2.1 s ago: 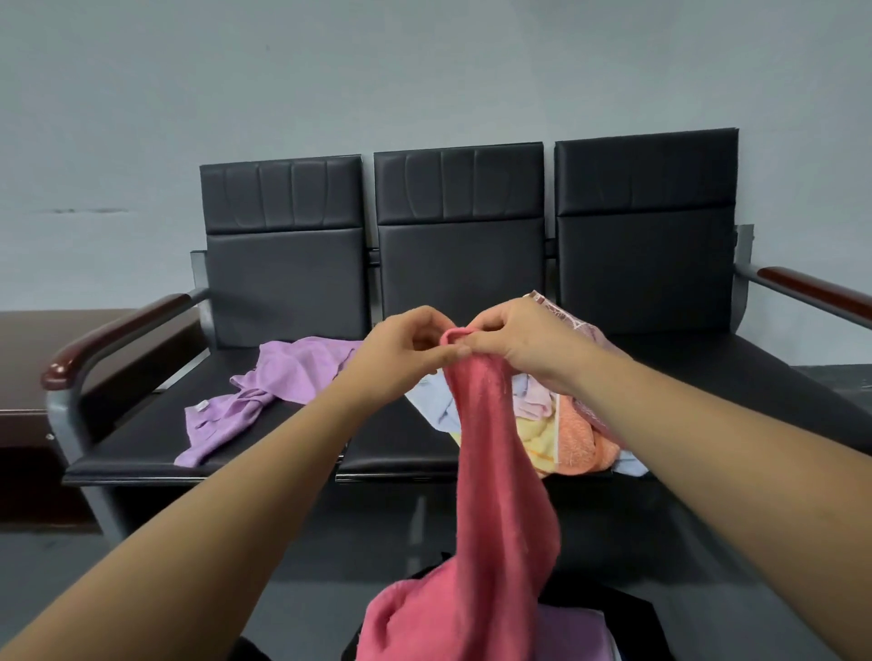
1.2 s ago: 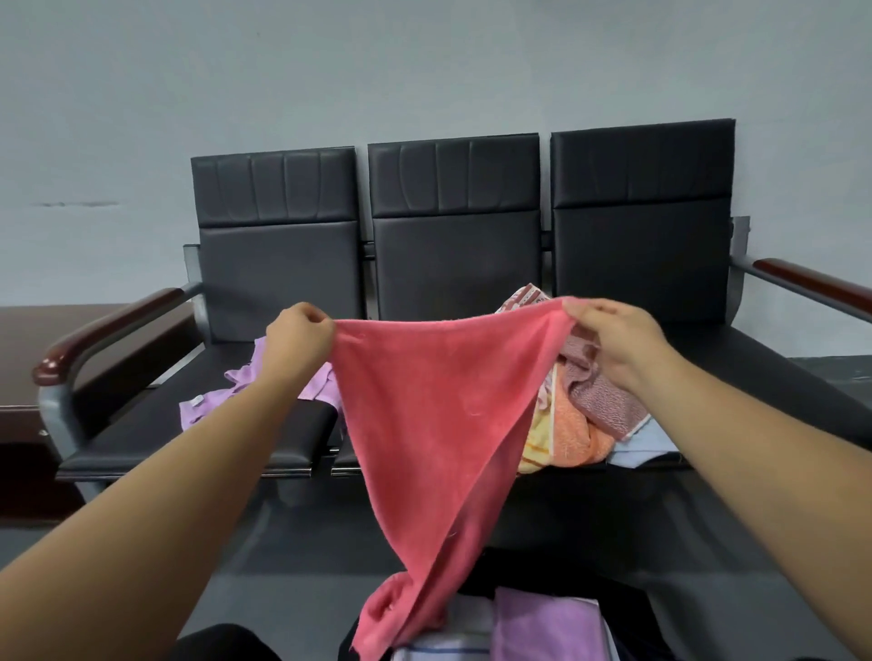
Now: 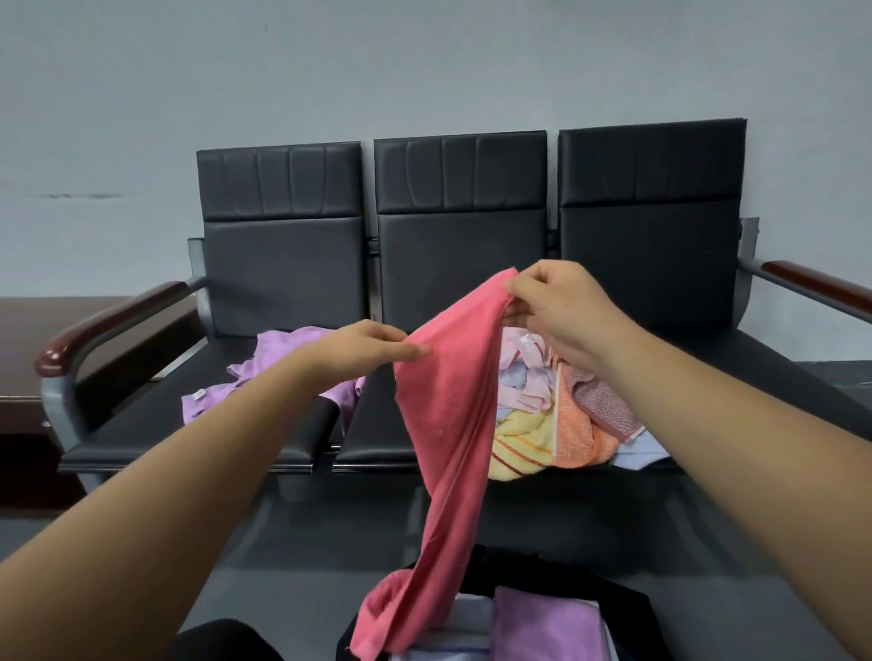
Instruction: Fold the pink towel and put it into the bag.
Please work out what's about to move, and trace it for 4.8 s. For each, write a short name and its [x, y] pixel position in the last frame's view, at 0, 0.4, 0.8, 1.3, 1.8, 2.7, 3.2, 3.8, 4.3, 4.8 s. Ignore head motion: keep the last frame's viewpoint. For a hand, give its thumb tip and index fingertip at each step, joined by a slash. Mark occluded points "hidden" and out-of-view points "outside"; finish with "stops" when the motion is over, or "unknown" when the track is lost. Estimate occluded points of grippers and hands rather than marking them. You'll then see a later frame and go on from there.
coral pink towel: [452, 443] [464, 337] [476, 388] [475, 425] [483, 431] [478, 429] [480, 448] [484, 461] stops
left hand: [430, 352]/[419, 373] [429, 202]/[421, 203] [428, 247]/[423, 251] [464, 272]/[461, 278] [471, 429]/[478, 419] [457, 407]/[463, 375] [446, 372]/[458, 375] [455, 399]/[463, 383] [451, 375]/[457, 391] [443, 378]/[451, 384]
right hand: [506, 293]/[508, 299] [558, 171]/[570, 172] [539, 262]/[537, 248] [486, 316]/[484, 307] [505, 304]/[504, 297] [503, 395]/[496, 391] [524, 372]/[508, 368] [518, 392]/[515, 384] [521, 385]/[505, 381] [522, 389]/[505, 382]

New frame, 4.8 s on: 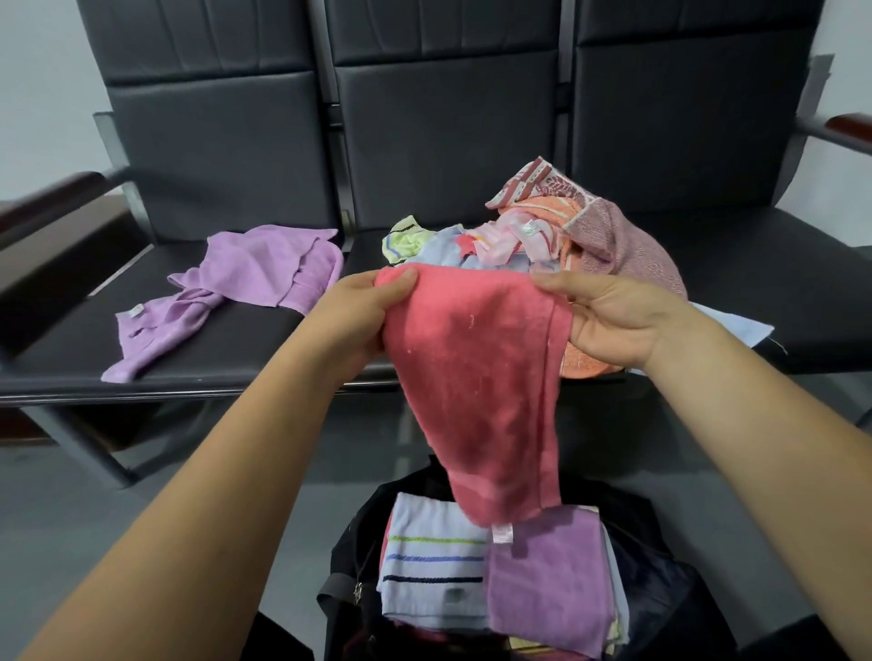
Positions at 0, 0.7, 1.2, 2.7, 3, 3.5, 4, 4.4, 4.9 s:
coral pink towel: [482, 375] [484, 368] [480, 355] [495, 380] [495, 368] [475, 350] [483, 354] [475, 353] [488, 326]
left hand: [420, 274]/[432, 283] [429, 288]/[439, 276] [409, 257]/[423, 264] [471, 304]/[457, 292] [473, 319]/[489, 312] [413, 266]/[439, 263] [425, 316]/[424, 312] [411, 307]/[410, 287] [413, 281]/[422, 269]
right hand: [531, 284]/[506, 277] [529, 280]/[506, 272] [551, 239]/[532, 240] [503, 268]/[517, 210] [528, 259]/[510, 264] [512, 314]/[491, 280] [516, 299]/[524, 270] [517, 325]/[520, 274] [547, 280]/[556, 263]

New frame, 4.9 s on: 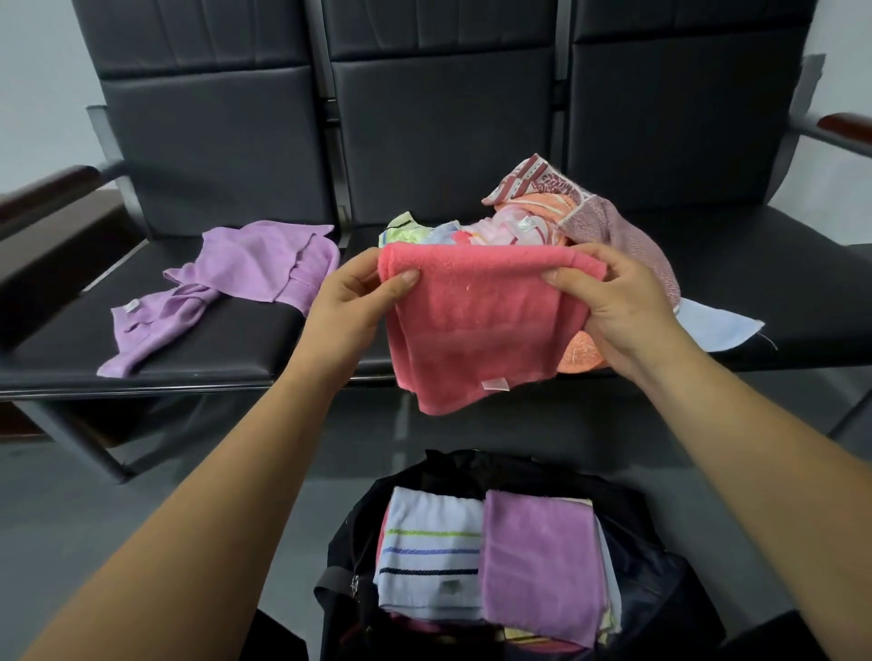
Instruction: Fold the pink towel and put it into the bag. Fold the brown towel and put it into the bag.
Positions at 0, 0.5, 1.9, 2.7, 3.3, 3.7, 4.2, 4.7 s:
coral pink towel: [484, 320] [459, 407] [428, 498] stops
brown leaf-patterned towel: [616, 236] [616, 236] [601, 213] [594, 133] [665, 48] outside outside [489, 197]
left hand: [410, 276]/[419, 264] [411, 364]/[419, 350] [476, 309]/[468, 289] [494, 241]/[499, 248] [517, 144]/[517, 147] outside unknown
right hand: [542, 275]/[551, 258] [505, 374]/[499, 368] [559, 262]/[580, 250] [600, 184]/[596, 205] [556, 99]/[561, 144] [610, 48]/[612, 41] unknown

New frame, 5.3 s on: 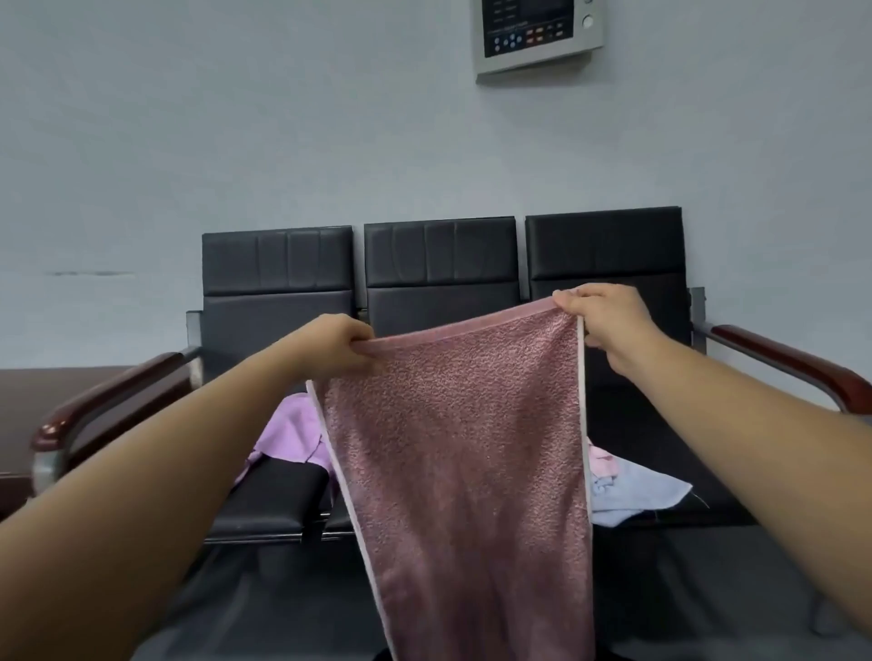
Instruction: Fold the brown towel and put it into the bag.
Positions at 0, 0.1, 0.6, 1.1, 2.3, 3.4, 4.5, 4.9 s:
brown leaf-patterned towel: [470, 477] [469, 476] [490, 495] [467, 499] [476, 472] [452, 500] [453, 511] [478, 511]
left hand: [381, 365]/[361, 362] [385, 357]/[364, 361] [426, 334]/[442, 319] [458, 334]/[446, 348] [422, 315]/[420, 326] [433, 403]/[439, 407] [441, 442]/[447, 440] [431, 474]/[443, 463]
right hand: [553, 296]/[554, 299] [552, 303]/[553, 307] [548, 323]/[529, 320] [462, 336]/[476, 362] [522, 311]/[519, 311] [477, 469]/[462, 465] [499, 439]/[481, 442] [507, 435]/[505, 439]

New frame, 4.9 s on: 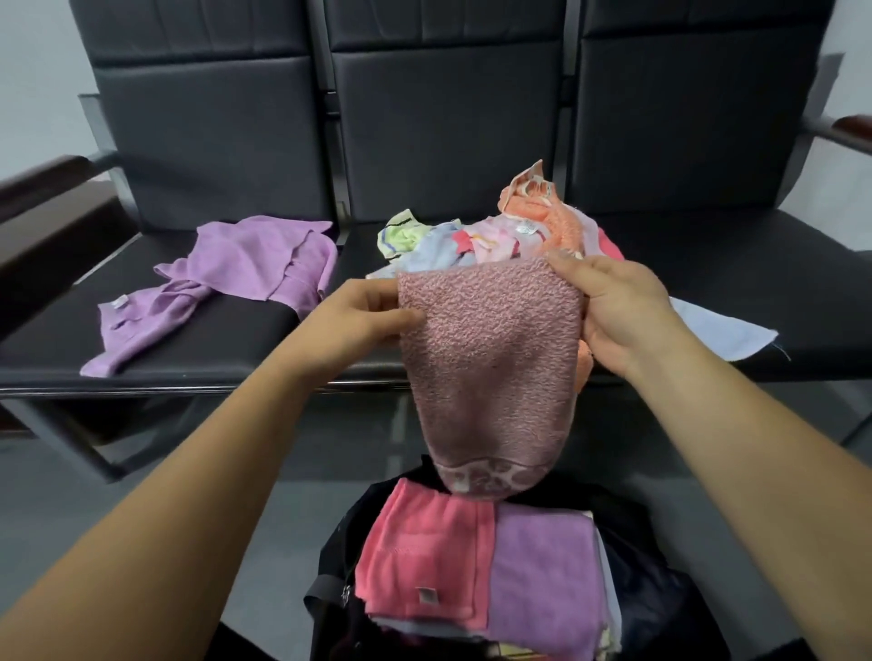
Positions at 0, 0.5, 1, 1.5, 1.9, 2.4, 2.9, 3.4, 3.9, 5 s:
brown leaf-patterned towel: [490, 371] [480, 350] [482, 350] [481, 356] [476, 337] [468, 320] [512, 379] [454, 374] [503, 348] [572, 335]
left hand: [421, 318]/[440, 302] [418, 286]/[425, 262] [406, 282]/[408, 268] [406, 286]/[409, 268] [398, 247]/[388, 258] [374, 220]/[384, 226] [432, 330]/[432, 323] [403, 279]/[414, 279] [424, 306]/[426, 314] [483, 301]/[495, 283]
right hand: [545, 260]/[539, 267] [553, 253]/[546, 247] [549, 258]/[547, 249] [545, 262]/[541, 252] [550, 248]/[534, 232] [531, 257]/[532, 208] [534, 272]/[539, 264] [516, 297]/[499, 291] [532, 279]/[524, 261] [634, 291]/[632, 278]

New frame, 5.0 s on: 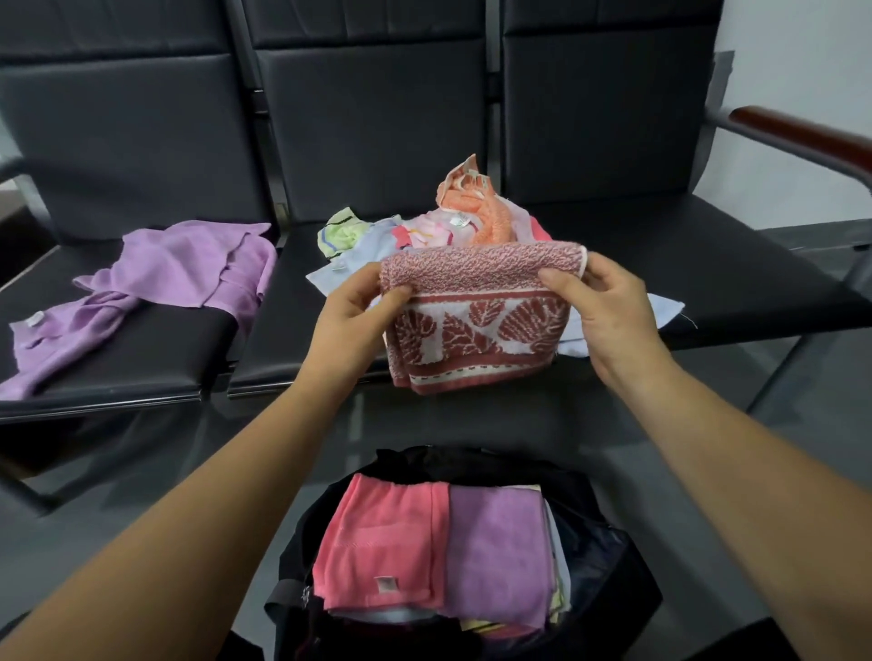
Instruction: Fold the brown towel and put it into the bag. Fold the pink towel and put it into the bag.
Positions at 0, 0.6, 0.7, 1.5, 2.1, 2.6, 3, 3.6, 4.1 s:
brown leaf-patterned towel: [477, 313] [494, 493] [498, 514] [498, 535] [509, 499] [509, 499] [509, 499] [509, 499] hidden
pale pink towel: [470, 228] [470, 228] [470, 228] [470, 228] [470, 228] [537, 231] [591, 137] outside hidden
left hand: [406, 289]/[416, 271] [448, 453]/[448, 441] [451, 477]/[450, 470] [442, 488]/[433, 483] [435, 292]/[437, 294] [501, 315]/[491, 292] [510, 237]/[501, 234] outside outside
right hand: [542, 271]/[542, 259] [533, 468]/[527, 453] [536, 492]/[531, 482] [541, 489]/[550, 501] [523, 283]/[528, 282] [571, 290]/[574, 290] [589, 177]/[596, 198] outside outside

